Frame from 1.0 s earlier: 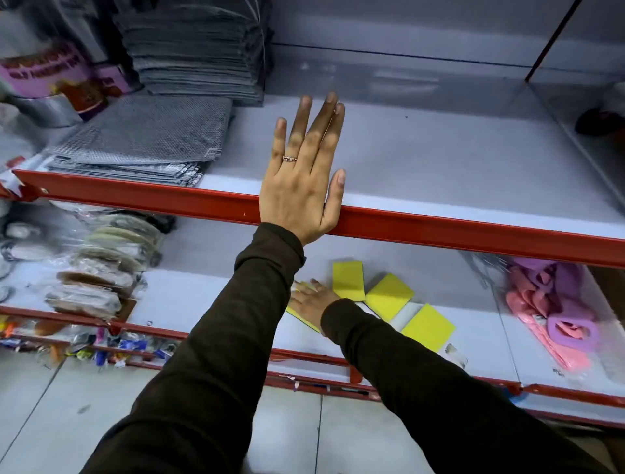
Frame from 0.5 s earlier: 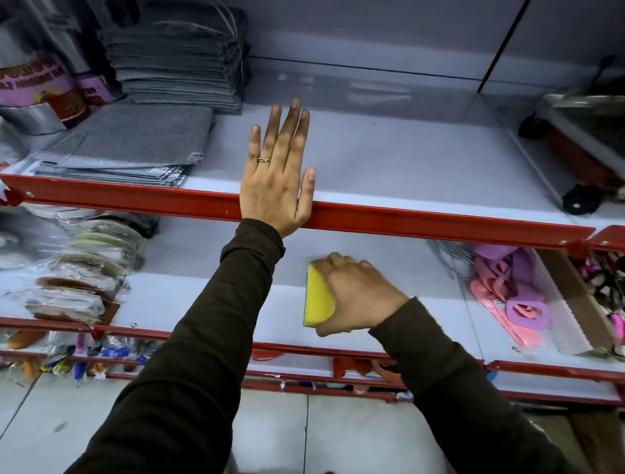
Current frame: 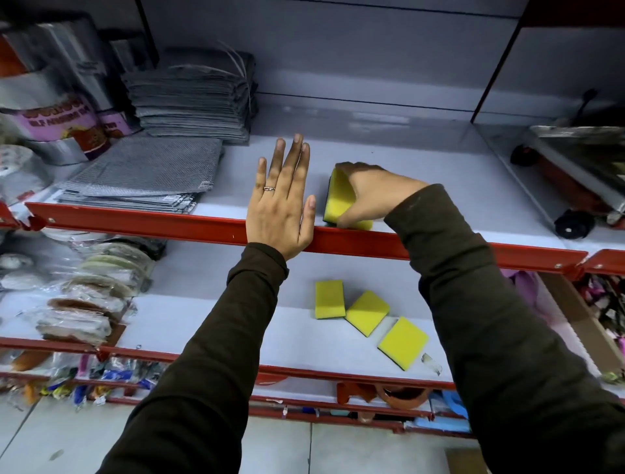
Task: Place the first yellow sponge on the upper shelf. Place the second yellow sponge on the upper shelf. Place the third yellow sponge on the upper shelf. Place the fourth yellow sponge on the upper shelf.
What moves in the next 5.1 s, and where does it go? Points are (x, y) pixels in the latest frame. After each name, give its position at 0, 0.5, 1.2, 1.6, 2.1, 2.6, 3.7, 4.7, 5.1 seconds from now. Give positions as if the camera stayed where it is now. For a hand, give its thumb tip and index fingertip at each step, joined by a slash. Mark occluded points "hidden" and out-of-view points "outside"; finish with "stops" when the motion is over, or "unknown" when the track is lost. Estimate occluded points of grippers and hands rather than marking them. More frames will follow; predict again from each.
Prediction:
yellow sponge: (329, 299) (329, 299) (325, 291) (362, 305) (405, 204) (397, 212) stops
yellow sponge: (367, 313) (367, 313) (367, 313) (367, 313) (367, 313) (367, 313) (460, 265) (445, 215) (445, 215)
right hand: (339, 225)/(341, 170) (329, 335)/(328, 305) (311, 309)/(342, 272) (349, 330)/(377, 318) (378, 210)/(414, 208) (367, 327)/(390, 330) (462, 301)/(454, 231) (389, 345)/(419, 309) (404, 357)/(414, 326)

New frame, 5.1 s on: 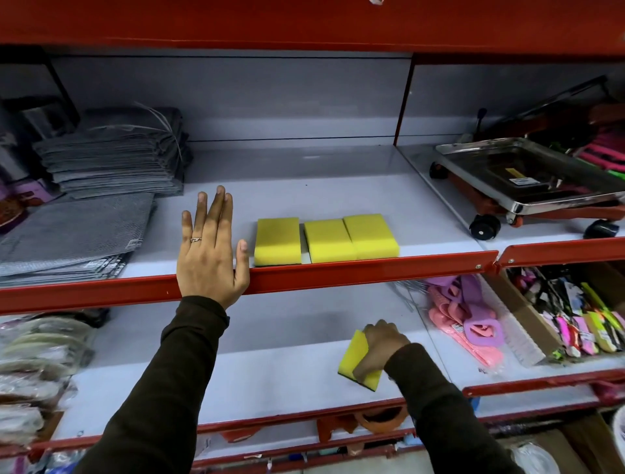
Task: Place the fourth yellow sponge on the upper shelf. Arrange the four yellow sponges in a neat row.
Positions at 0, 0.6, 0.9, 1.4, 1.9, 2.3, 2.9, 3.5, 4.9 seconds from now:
yellow sponge: (360, 360) (424, 228) (417, 232) (422, 237) (422, 237) (422, 237) (417, 238) (414, 241) (410, 244)
left hand: (239, 238)/(219, 195) (238, 238)/(219, 196) (241, 239)/(224, 197) (280, 267)/(277, 254) (276, 273)/(280, 267) (281, 271)/(281, 257) (395, 268)/(376, 252) (385, 273)/(367, 257) (321, 275)/(307, 249)
right hand: (360, 382)/(369, 347) (440, 245)/(421, 211) (424, 238)/(401, 204) (337, 274)/(322, 243) (330, 284)/(315, 252) (342, 279)/(337, 237) (417, 272)/(420, 239) (424, 270)/(415, 247) (383, 279)/(376, 250)

